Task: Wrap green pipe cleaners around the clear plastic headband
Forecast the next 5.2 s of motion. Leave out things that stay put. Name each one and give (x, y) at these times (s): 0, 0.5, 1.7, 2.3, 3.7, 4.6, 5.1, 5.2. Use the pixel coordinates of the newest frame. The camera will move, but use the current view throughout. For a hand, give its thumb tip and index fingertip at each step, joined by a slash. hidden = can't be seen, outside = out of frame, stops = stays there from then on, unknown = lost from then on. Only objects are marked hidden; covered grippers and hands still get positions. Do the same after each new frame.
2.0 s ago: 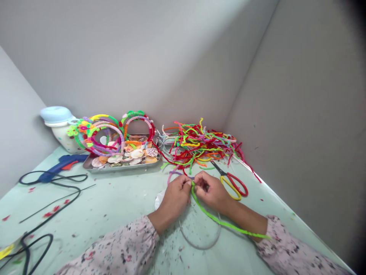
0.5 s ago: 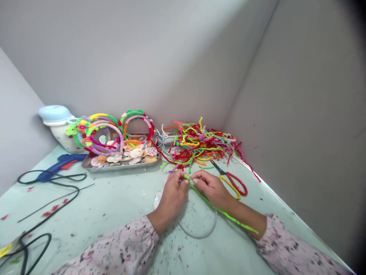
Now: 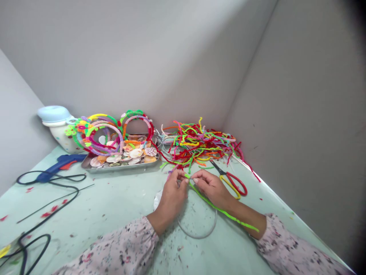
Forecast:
green pipe cleaner: (220, 210) (219, 210) (217, 211) (216, 211) (209, 208) (210, 166) (219, 173) (219, 173)
left hand: (188, 179)/(187, 177) (187, 176)/(188, 185) stops

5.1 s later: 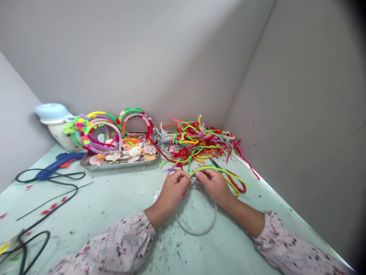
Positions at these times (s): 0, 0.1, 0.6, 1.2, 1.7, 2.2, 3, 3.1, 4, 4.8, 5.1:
clear plastic headband: (197, 234) (196, 234) (197, 241) (195, 246) (196, 240) (198, 239) stops
green pipe cleaner: (217, 170) (217, 170) (219, 169) (220, 166) (218, 171) (217, 170) (218, 173) (218, 173) (220, 181) stops
right hand: (196, 172)/(193, 175) (195, 172)/(193, 175) (196, 172)/(196, 178) (195, 172)/(196, 179) (193, 178)/(192, 178) (193, 179)/(192, 178) (193, 181)/(192, 181) (193, 180)/(193, 181) (192, 181)/(192, 182) stops

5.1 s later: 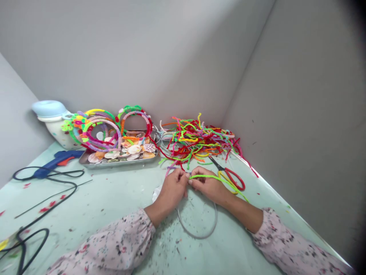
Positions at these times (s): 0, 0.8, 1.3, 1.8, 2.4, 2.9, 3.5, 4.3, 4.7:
clear plastic headband: (198, 238) (199, 238) (201, 236) (201, 237) (204, 240) (205, 239) (203, 242) stops
green pipe cleaner: (219, 179) (221, 181) (218, 179) (219, 180) (218, 179) (216, 177) (214, 179) (210, 181) (209, 180)
left hand: (189, 174)/(188, 181) (190, 174)/(188, 181) (188, 173)/(187, 181) (190, 174)/(187, 181) (185, 170)/(188, 179) (187, 171)/(187, 179) (185, 184)/(185, 181) (181, 193)/(184, 190) (179, 192)/(184, 187)
right hand: (190, 180)/(192, 181) (191, 180)/(192, 182) (190, 180)/(192, 180) (191, 179)/(192, 182) (190, 181)/(191, 182) (190, 182)/(190, 181) (190, 187)/(189, 183) (188, 191)/(185, 188) (188, 192)/(184, 189)

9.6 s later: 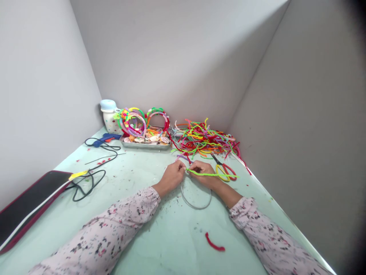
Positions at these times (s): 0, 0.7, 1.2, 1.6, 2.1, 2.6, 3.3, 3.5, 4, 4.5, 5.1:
green pipe cleaner: (210, 175) (209, 178) (210, 180) (210, 182) (210, 186) (210, 188) (209, 182) (209, 182) (209, 182) (209, 183) (208, 186)

